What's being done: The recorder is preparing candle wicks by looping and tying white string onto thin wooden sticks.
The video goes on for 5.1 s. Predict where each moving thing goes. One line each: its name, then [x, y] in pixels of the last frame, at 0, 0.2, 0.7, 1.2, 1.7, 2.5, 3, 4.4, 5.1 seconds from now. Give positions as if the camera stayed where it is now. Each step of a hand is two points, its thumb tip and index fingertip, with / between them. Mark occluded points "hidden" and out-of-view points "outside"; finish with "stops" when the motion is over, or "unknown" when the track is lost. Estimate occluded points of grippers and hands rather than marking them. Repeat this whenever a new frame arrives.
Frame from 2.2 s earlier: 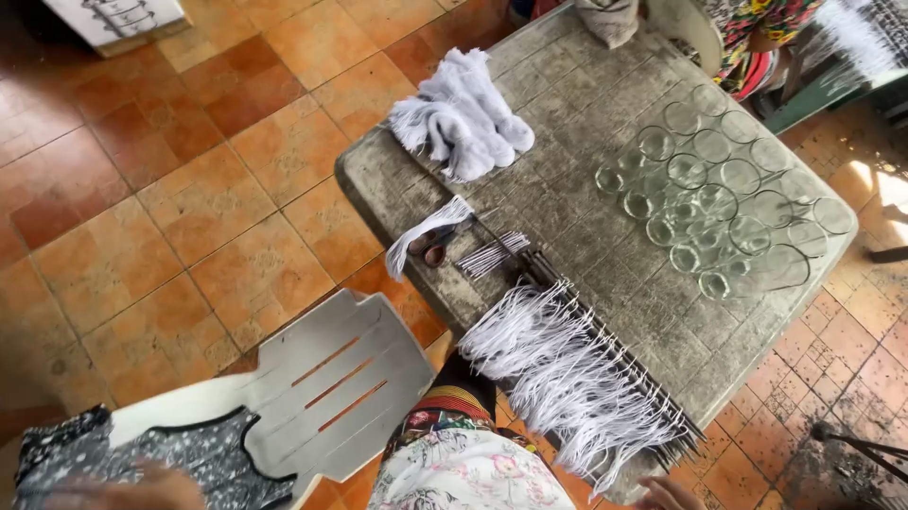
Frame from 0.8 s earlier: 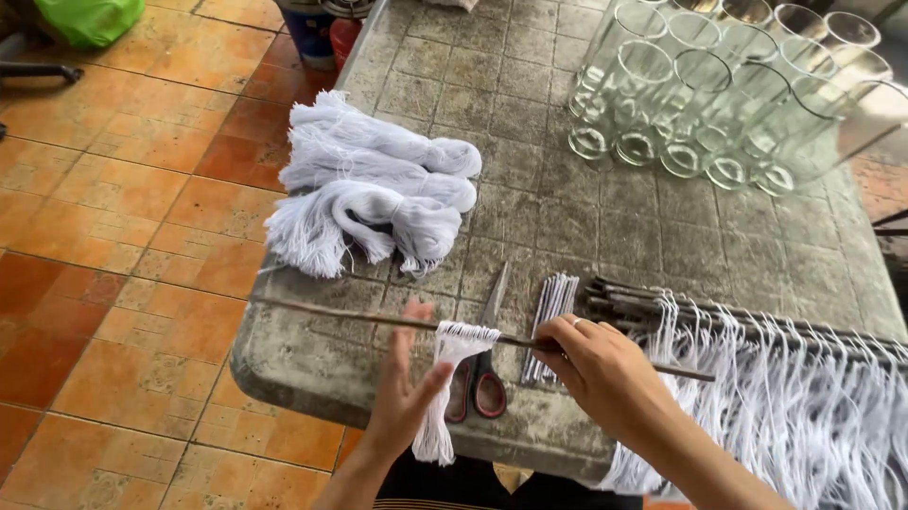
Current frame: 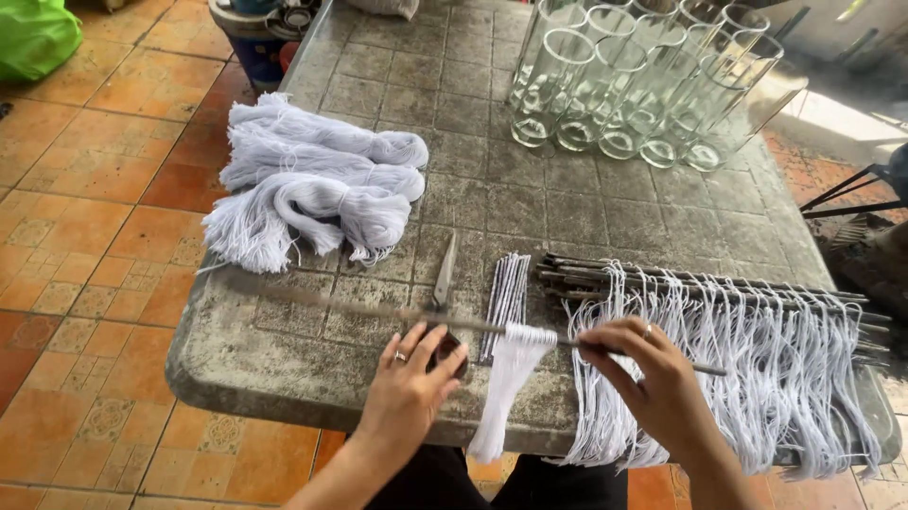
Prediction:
wooden stick with looped white strings: [482, 327] [469, 380] [493, 347] [498, 344] [501, 312] [495, 291] [504, 283] [551, 321] [524, 318]
scissors with red and black handles: [437, 312] [426, 241] [451, 216] stops
bunch of short stiff white wicks: [506, 300] [506, 300] [506, 273] [517, 240] [570, 207] [572, 215] stops
tied bundle of white string: [305, 215] [305, 215] [305, 215] [305, 215] [305, 215] [305, 215] [305, 215] [305, 215] [294, 249]
left hand: [460, 377]/[467, 346] [450, 303]/[458, 273] [487, 309]/[486, 243] [493, 264]/[490, 217] [578, 234]/[549, 193] [541, 231]/[539, 190] [512, 293]/[542, 274] [421, 228]/[429, 227] [348, 280]/[340, 231]
right hand: [591, 356]/[584, 338] [589, 388]/[580, 372] [599, 376]/[588, 356] [605, 372]/[596, 356] [610, 351]/[603, 330] [593, 335]/[586, 316] [584, 328]/[575, 312] [594, 345]/[594, 327] [379, 282]/[353, 234]

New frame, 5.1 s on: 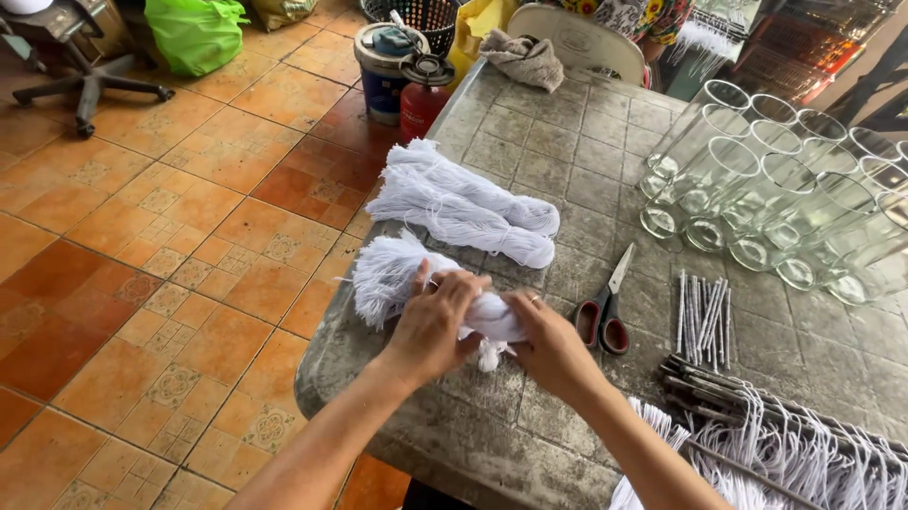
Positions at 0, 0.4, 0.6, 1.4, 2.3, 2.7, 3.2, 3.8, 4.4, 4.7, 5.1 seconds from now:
wooden stick with looped white strings: [678, 439] [678, 439] [678, 439] [684, 413] [687, 430] stops
tied bundle of white string: [433, 290] [457, 326] [443, 353] [482, 377] [468, 376] [472, 382] [445, 366] [463, 352] stops
length of white wick string: hidden hidden hidden hidden hidden [566, 426] [643, 416] [683, 412] [547, 445] [551, 414] [586, 427]
left hand: [473, 332]/[482, 287] [369, 280]/[360, 268] [359, 368]/[371, 301] [555, 409]/[581, 391] [531, 436]/[539, 426] [550, 448]/[560, 436] [522, 392]/[527, 379] [596, 403]/[609, 370] [520, 444]/[519, 436] [535, 426]/[533, 424] [592, 435]/[581, 424]
right hand: [508, 344]/[499, 294] [552, 384]/[556, 327] [569, 391]/[591, 322] [615, 383]/[614, 365] [573, 439]/[578, 422] [572, 434]/[576, 427] [755, 477]/[754, 462] [786, 403]/[791, 396] [576, 450]/[578, 435] [552, 431]/[557, 427] [582, 444]/[598, 437]

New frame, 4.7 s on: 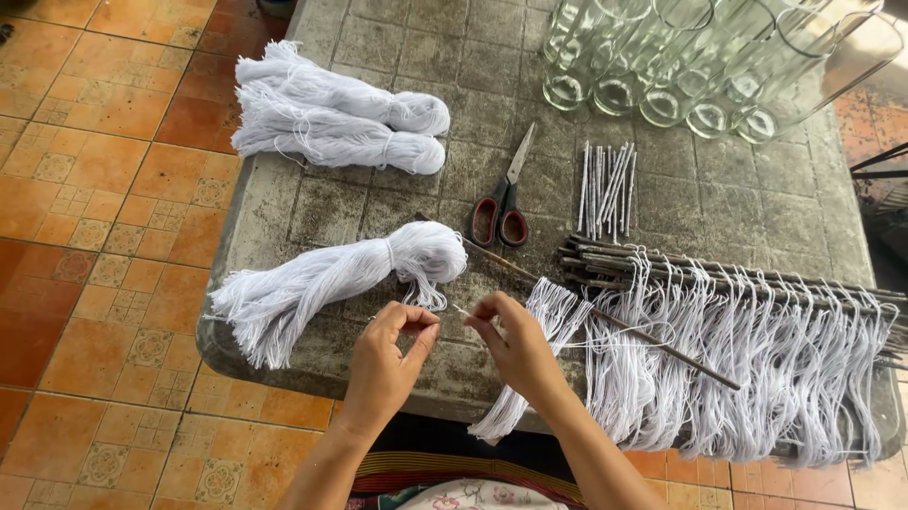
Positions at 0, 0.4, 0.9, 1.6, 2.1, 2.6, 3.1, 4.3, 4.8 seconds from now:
length of white wick string: [460, 312] [484, 320] [479, 318] [518, 306] [499, 295] [486, 316] [538, 299] [510, 313] [499, 311]
left hand: [440, 328]/[438, 327] [485, 328]/[477, 319] [473, 316]/[472, 314] [427, 288]/[438, 294] [486, 307]/[484, 298] [486, 312]/[488, 308] [519, 352]/[517, 350] [504, 311]/[498, 314] [477, 292]/[472, 277]
right hand: [467, 326]/[471, 321] [486, 335]/[498, 326] [481, 337]/[493, 327] [630, 307]/[630, 293] [507, 305]/[507, 296] [506, 336]/[508, 330] [530, 298]/[537, 284] [527, 296]/[522, 314] [523, 306]/[508, 311]

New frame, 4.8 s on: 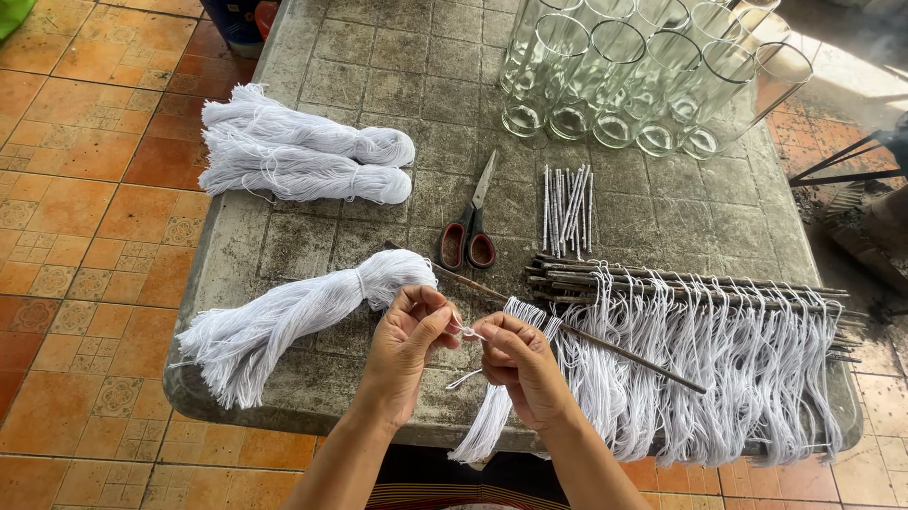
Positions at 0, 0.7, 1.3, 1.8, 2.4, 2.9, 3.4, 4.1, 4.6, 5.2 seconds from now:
tied bundle of white string: [304, 310] [304, 310] [304, 310] [304, 310] [304, 310] [304, 310] [304, 310] [296, 323] [290, 323] [301, 324]
length of white wick string: [468, 333] [460, 336] [462, 352] [458, 346] [453, 351] [426, 407] [423, 409] [446, 406] stops
length of white wick string: hidden hidden hidden hidden hidden hidden hidden hidden [431, 281] [423, 321]
left hand: [446, 316]/[441, 301] [443, 333]/[440, 315] [470, 350]/[456, 333] [453, 361]/[458, 340] [454, 378]/[451, 377] [369, 351]/[366, 343] [374, 343]/[385, 339] [377, 328]/[388, 320] [401, 321]/[413, 317] [397, 312]/[403, 295]
right hand: [492, 327]/[478, 332] [468, 344]/[454, 340] [469, 353]/[467, 351] [467, 322]/[437, 304] [449, 315]/[423, 319] [410, 345]/[408, 333] [406, 360]/[401, 353] [441, 329]/[442, 319] [436, 297]/[436, 292] [452, 327]/[451, 328]

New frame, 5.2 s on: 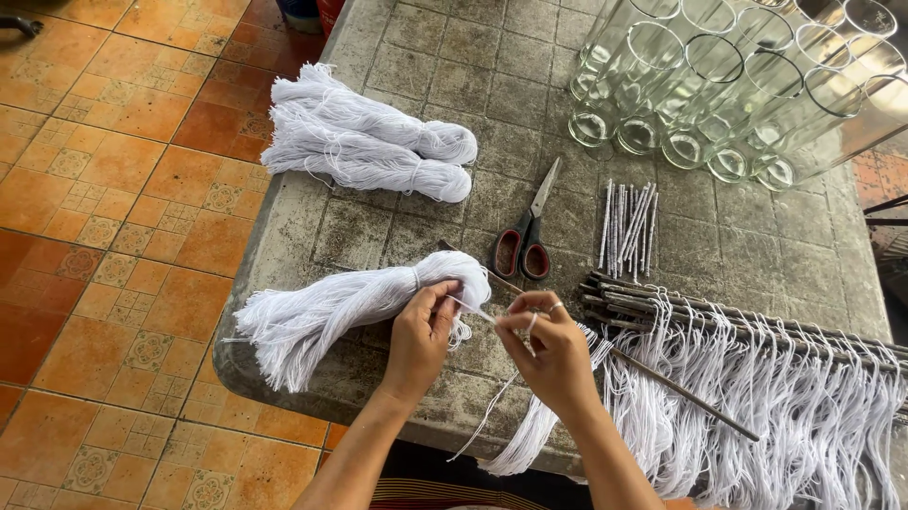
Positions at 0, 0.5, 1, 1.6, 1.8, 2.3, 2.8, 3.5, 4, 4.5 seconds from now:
length of white wick string: [495, 401] [541, 403] [585, 404] [579, 405] [533, 325] [539, 334] [541, 335] [693, 326] [638, 320] [560, 313]
length of white wick string: [477, 312] [494, 335] [512, 358] [451, 337] [465, 326] [486, 343] [487, 342] [544, 315] [518, 328] [496, 324]
left hand: [451, 300]/[459, 284] [447, 297]/[459, 269] [458, 345]/[470, 322] [423, 333]/[428, 327] [435, 330]/[438, 321] [485, 335]/[475, 341] [480, 333]/[483, 321] [460, 343]/[476, 352] [444, 338]/[472, 318] [478, 333]/[481, 321]

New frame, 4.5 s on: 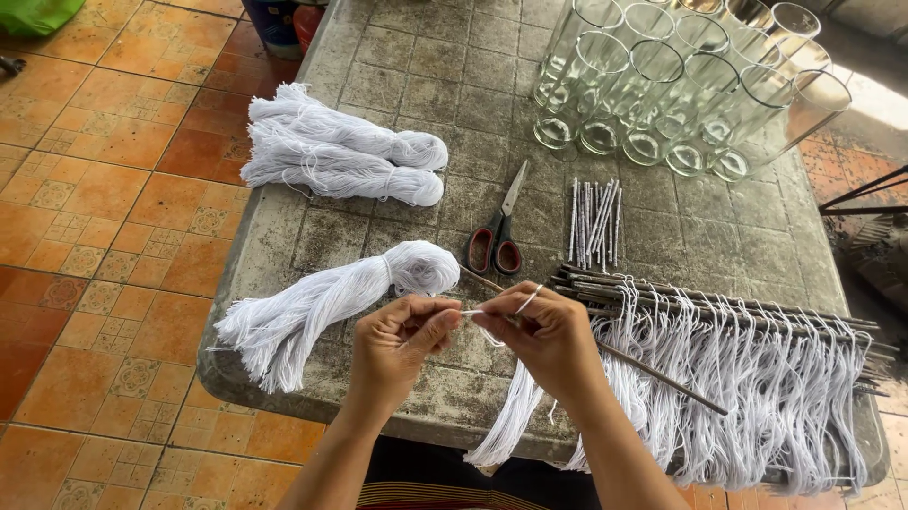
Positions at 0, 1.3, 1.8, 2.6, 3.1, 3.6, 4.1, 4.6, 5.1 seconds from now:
length of white wick string: [529, 299] [562, 306] [553, 312] [502, 387] [502, 391] [545, 328] [533, 331] [545, 331] [514, 370]
length of white wick string: [471, 313] [528, 320] [515, 322] [499, 328] [496, 330] [495, 332] [487, 333] [491, 327] [497, 329]
left hand: [455, 323]/[458, 312] [523, 335]/[512, 324] [505, 328]/[510, 319] [483, 322]/[490, 325] [488, 330]/[489, 332] [478, 322]/[480, 322] [485, 316]/[486, 321] [481, 317]/[484, 326] [491, 329]/[487, 337]
right hand: [477, 322]/[476, 318] [523, 329]/[527, 314] [524, 335]/[521, 326] [513, 331]/[511, 331] [511, 334]/[510, 335] [514, 332]/[498, 336] [497, 331]/[489, 340] [495, 336]/[492, 335] [515, 318]/[500, 319]

